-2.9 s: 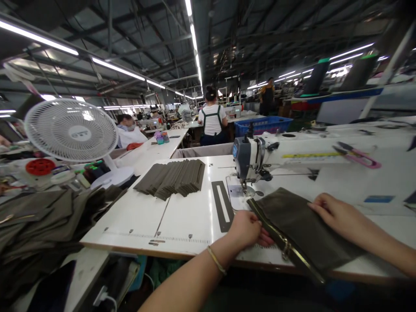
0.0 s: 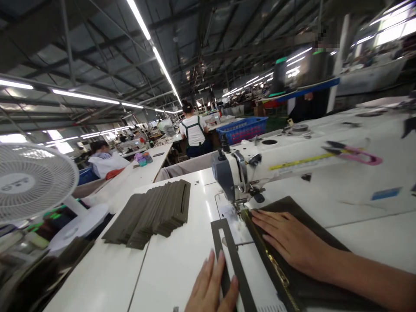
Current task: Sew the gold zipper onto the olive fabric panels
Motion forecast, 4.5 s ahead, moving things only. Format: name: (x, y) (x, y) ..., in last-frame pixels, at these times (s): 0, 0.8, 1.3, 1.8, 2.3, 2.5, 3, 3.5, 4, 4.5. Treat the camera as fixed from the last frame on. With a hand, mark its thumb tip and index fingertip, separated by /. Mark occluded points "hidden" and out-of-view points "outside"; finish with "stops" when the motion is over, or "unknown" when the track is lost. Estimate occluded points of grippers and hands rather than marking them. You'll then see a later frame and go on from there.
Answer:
olive fabric panel with gold zipper: (296, 256) (303, 276) (298, 263) (300, 246) (299, 248) (296, 247) (302, 258) (300, 247) (281, 226) (284, 227)
slotted olive fabric strip: (233, 257) (265, 285) (269, 279) (254, 259) (252, 261) (252, 264) (267, 272) (266, 262) (258, 243) (260, 244)
right hand: (265, 235)/(249, 221) (268, 252)/(248, 233) (269, 250)/(249, 227) (254, 253)/(247, 225) (256, 245)/(246, 224) (255, 251)/(248, 223) (268, 253)/(249, 228) (267, 250)/(249, 226) (264, 233)/(248, 214) (264, 241)/(245, 221)

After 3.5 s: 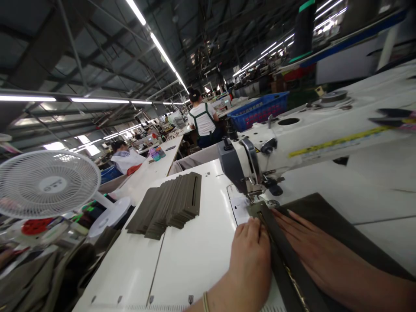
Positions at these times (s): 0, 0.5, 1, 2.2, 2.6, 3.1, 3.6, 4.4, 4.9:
olive fabric panel with gold zipper: (328, 247) (302, 222) (307, 222) (307, 224) (307, 225) (314, 230) (319, 229) (305, 208) (300, 202)
slotted olive fabric strip: (284, 260) (274, 238) (277, 239) (273, 238) (276, 237) (273, 235) (274, 231) (263, 211) (260, 205)
left hand: (260, 239)/(266, 226) (261, 222)/(262, 215) (260, 224)/(264, 217) (258, 220)/(260, 216) (255, 222)/(259, 217) (256, 228)/(263, 218) (264, 237)/(266, 230) (255, 219)/(260, 217) (254, 226)/(259, 217)
right hand: (285, 246)/(263, 222) (281, 228)/(261, 209) (282, 236)/(259, 215) (280, 228)/(256, 210) (276, 221)/(253, 205) (309, 280)/(281, 276) (305, 285)/(280, 277) (286, 237)/(267, 239) (277, 224)/(266, 229)

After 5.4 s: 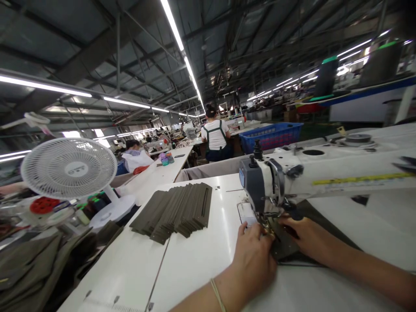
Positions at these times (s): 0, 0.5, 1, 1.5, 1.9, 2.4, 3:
olive fabric panel with gold zipper: (309, 230) (316, 234) (314, 232) (319, 229) (313, 223) (309, 220) (307, 219)
slotted olive fabric strip: (274, 232) (280, 234) (276, 233) (278, 228) (275, 223) (274, 223) (271, 226)
left hand: (271, 257)/(276, 243) (273, 255)/(279, 243) (271, 257)/(279, 242) (272, 252)/(279, 253) (269, 239)/(274, 241) (268, 245)/(273, 242) (266, 237)/(271, 238)
right hand: (285, 230)/(276, 234) (282, 220)/(283, 228) (291, 257)/(278, 252) (292, 257)/(286, 268) (288, 242)/(280, 253) (290, 239)/(279, 242) (293, 236)/(270, 232)

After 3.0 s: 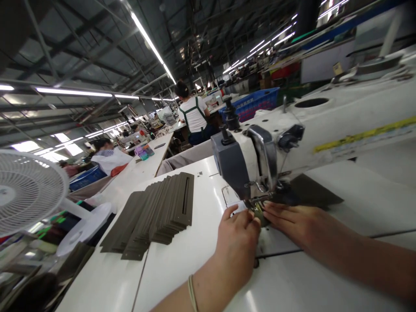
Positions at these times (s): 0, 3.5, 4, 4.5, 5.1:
olive fabric panel with gold zipper: (299, 195) (331, 244) (336, 243) (334, 247) (331, 251)
slotted olive fabric strip: (260, 211) (320, 212) (304, 205) (306, 202) (310, 199)
left hand: (256, 225)/(262, 224) outside outside (268, 233)/(270, 229) (249, 219)/(257, 220)

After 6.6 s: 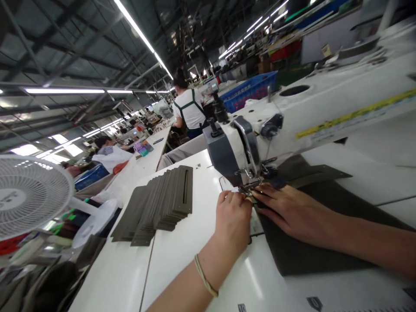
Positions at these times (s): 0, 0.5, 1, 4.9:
olive fabric panel with gold zipper: (309, 221) (307, 218) (301, 217) (320, 238)
slotted olive fabric strip: (296, 182) (291, 181) (289, 177) (277, 247)
left hand: (248, 205)/(249, 208) (245, 201)/(247, 207) (244, 200)/(246, 205) (260, 228)/(257, 228)
right hand: (260, 205)/(250, 197) (260, 203)/(247, 195) (262, 194)/(253, 195) (304, 172)/(302, 182)

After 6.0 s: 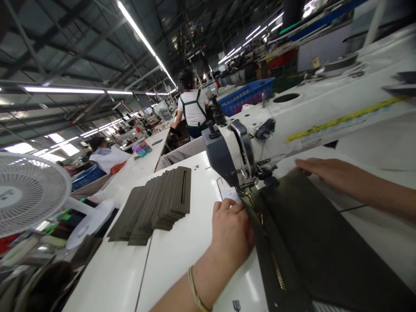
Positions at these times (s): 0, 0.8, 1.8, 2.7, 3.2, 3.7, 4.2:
olive fabric panel with gold zipper: (315, 238) (311, 239) (302, 234) (302, 226) (309, 223) (307, 219) (297, 207)
slotted olive fabric strip: (270, 247) (270, 246) (268, 235) (272, 239) (271, 233) (267, 226) (260, 213)
left hand: (247, 223)/(248, 231) (243, 216)/(252, 205) (249, 211)/(255, 208) (256, 225)/(258, 223) (260, 241)/(265, 233) (263, 238)/(265, 232) (256, 219)/(259, 215)

